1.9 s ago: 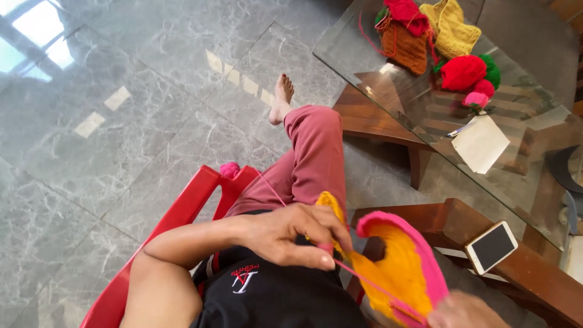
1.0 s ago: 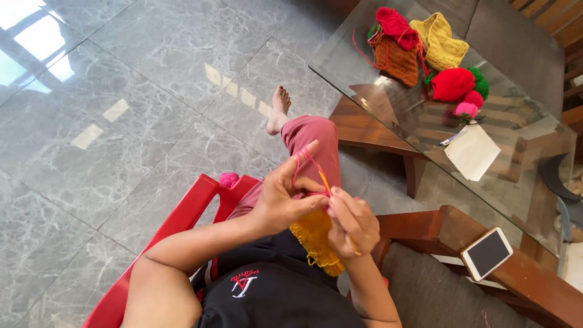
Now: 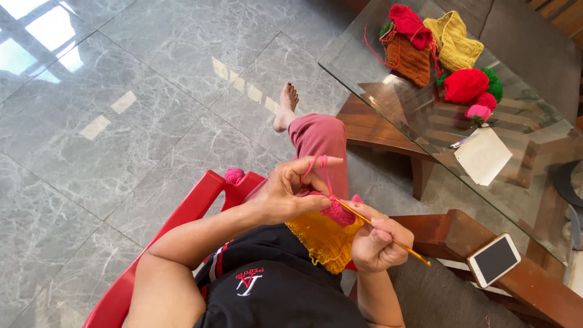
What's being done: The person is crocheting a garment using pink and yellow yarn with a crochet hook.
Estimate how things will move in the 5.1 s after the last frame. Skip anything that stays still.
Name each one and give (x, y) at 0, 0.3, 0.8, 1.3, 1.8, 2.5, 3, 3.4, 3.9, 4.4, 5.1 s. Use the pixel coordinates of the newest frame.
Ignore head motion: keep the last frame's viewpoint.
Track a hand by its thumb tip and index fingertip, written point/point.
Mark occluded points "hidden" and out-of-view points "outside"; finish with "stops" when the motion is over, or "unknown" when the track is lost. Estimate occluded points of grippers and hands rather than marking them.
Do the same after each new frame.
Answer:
yellow and pink crocheted garment: (326, 233) (327, 234) (330, 227) (328, 233) (327, 232) (324, 227) (324, 226) (322, 227) (323, 233) (322, 220) (332, 184)
orange crochet hook: (381, 230) (385, 224) (381, 207) (366, 217) (350, 207) (376, 230) (369, 236) (373, 236) (356, 209) (357, 183) (297, 101)
left hand: (332, 202)/(341, 161) (329, 201)/(339, 163) (330, 195)/(328, 189) (339, 219)/(331, 141) (335, 211)/(328, 144) (322, 202)/(336, 149) (319, 203)/(333, 148) (314, 199)/(339, 166) (336, 218)/(344, 170) (322, 180)/(325, 178) (262, 116)/(263, 116)
right hand: (386, 235)/(378, 221) (400, 224)/(383, 218) (401, 211)/(380, 206) (375, 223)/(364, 213) (352, 222)/(349, 209) (380, 241)/(370, 223) (365, 249)/(360, 233) (376, 241)/(370, 231) (369, 213)/(357, 207) (331, 215)/(343, 192) (415, 204)/(422, 195)

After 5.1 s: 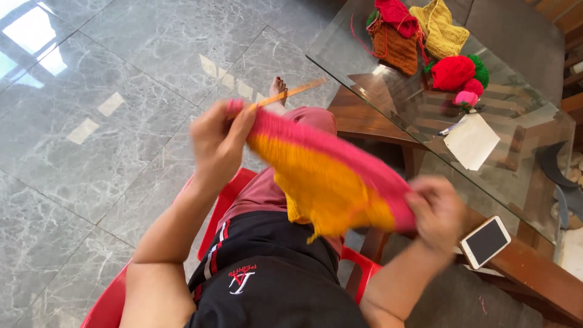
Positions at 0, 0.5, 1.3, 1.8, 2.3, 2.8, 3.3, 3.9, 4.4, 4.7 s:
yellow and pink crocheted garment: (323, 178) (287, 160) (301, 164) (300, 164) (318, 197) (315, 205) (325, 200) (317, 205) (315, 204) (320, 202)
orange crochet hook: (284, 95) (259, 99) (264, 102) (272, 103) (355, 182) (362, 189) (358, 202) (366, 199) (371, 209) (343, 222)
left hand: (249, 111)/(251, 111) (249, 104)/(248, 105) (249, 106)/(250, 109) (257, 108)/(258, 111) (323, 173)/(319, 175) (326, 193)/(329, 155) (331, 211)/(313, 137) (325, 199)/(326, 146) (322, 193)/(325, 151) (323, 188)/(322, 157)
right hand: (406, 194)/(413, 184) (282, 180)/(285, 157) (361, 191)/(370, 187) (356, 190)/(359, 188) (335, 180)/(331, 159) (364, 189)/(357, 186) (358, 199)/(353, 194) (386, 202)/(372, 198) (387, 216)/(376, 208) (343, 227)/(335, 201)

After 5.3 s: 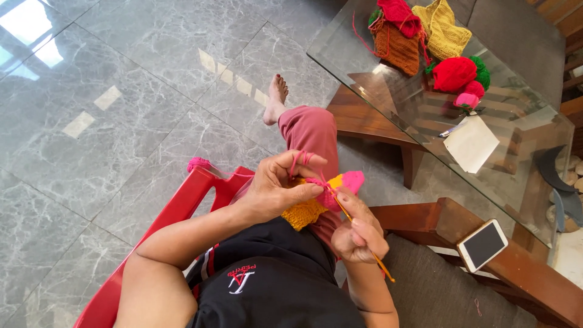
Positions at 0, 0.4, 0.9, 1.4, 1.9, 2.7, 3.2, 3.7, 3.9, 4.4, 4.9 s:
orange crochet hook: (359, 231) (353, 213) (376, 206) (334, 204) (365, 226) (341, 215) (363, 225) (354, 231) (349, 232) (349, 233) (361, 233)
left hand: (323, 191)/(326, 161) (325, 202)/(325, 179) (302, 176)/(316, 181) (329, 208)/(310, 139) (323, 201)/(322, 141) (332, 209)/(333, 156) (319, 194)/(327, 156) (322, 199)/(330, 155) (314, 193)/(327, 158) (313, 192)/(326, 162) (315, 192)/(326, 168)
right hand: (360, 247)/(356, 226) (362, 222)/(352, 211) (394, 208)/(376, 206) (331, 216)/(331, 208) (375, 234)/(364, 220) (334, 220)/(336, 217) (366, 237)/(361, 222) (352, 237)/(349, 227) (349, 241)/(346, 232) (347, 246)/(344, 233) (365, 244)/(359, 233)

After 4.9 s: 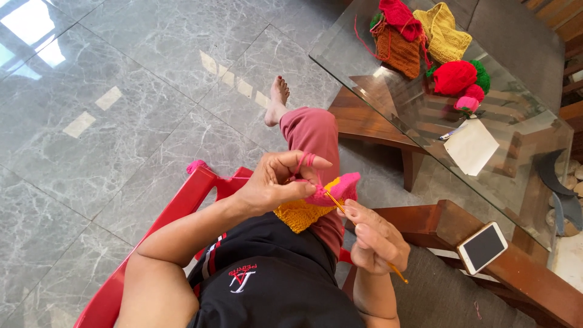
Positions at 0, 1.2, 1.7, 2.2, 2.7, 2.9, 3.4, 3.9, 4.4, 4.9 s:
yellow and pink crocheted garment: (312, 206) (331, 205) (326, 210) (321, 207) stops
orange crochet hook: (363, 231) (377, 212) (372, 210) (372, 199) (377, 216) (378, 214) (367, 226) (340, 209) (370, 221) (377, 202)
left hand: (317, 190)/(328, 166) (330, 226)/(339, 148) (332, 203)/(336, 159) (329, 196)/(334, 158) (325, 192)/(331, 158) (325, 193)/(332, 160) (327, 192)/(332, 163) (331, 196)/(329, 155) (324, 188)/(324, 164) (324, 187)/(326, 175)
right hand: (367, 242)/(361, 231) (373, 211)/(362, 202) (391, 218)/(376, 207) (400, 205)/(382, 202) (391, 220)/(377, 212) (392, 222)/(378, 213) (370, 229)/(355, 207) (331, 215)/(331, 207) (376, 233)/(364, 215) (396, 204)/(379, 201)

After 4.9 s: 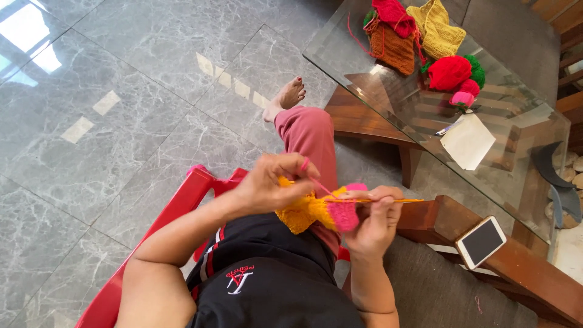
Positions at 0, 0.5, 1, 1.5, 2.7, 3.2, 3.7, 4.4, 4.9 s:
orange crochet hook: (373, 200) (362, 205) (333, 199) (368, 224) (375, 212) (332, 204) (361, 220) (372, 213) (354, 233)
small pink yarn ball: (196, 169) (196, 169) (183, 146) (193, 155) stops
left hand: (319, 187)/(321, 175) (303, 193)/(315, 175) (327, 202)/(320, 151) (320, 192)/(321, 166) (298, 163)/(300, 177) (327, 206)/(309, 142) (322, 201)/(315, 133) (317, 200)/(324, 142) (313, 194)/(317, 141)
right hand: (392, 201)/(375, 199) (382, 205)/(365, 203) (328, 211)/(328, 204) (375, 232)/(364, 215) (392, 216)/(374, 210) (329, 215)/(330, 208) (361, 232)/(354, 215) (383, 220)/(369, 208) (353, 236)/(349, 226)

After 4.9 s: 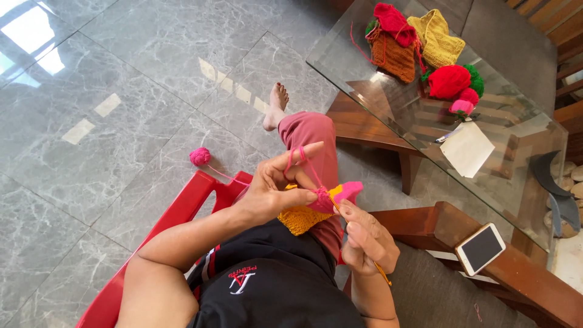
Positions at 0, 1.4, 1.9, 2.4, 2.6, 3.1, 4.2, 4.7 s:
orange crochet hook: (357, 235) (364, 213) (364, 210) (351, 214) (344, 215) (331, 211) (340, 236) (337, 233)
left hand: (317, 196)/(322, 144) (324, 207)/(324, 144) (326, 201)/(319, 141) (327, 202)/(324, 150) (324, 198)/(321, 149) (325, 198)/(322, 151) (312, 185)/(318, 154) (314, 189)/(319, 154)
right hand: (356, 238)/(352, 228) (373, 218)/(361, 210) (374, 218)/(364, 209) (351, 222)/(345, 210) (344, 226)/(338, 213) (325, 213)/(324, 208) (335, 237)/(337, 228) (332, 234)/(335, 226)

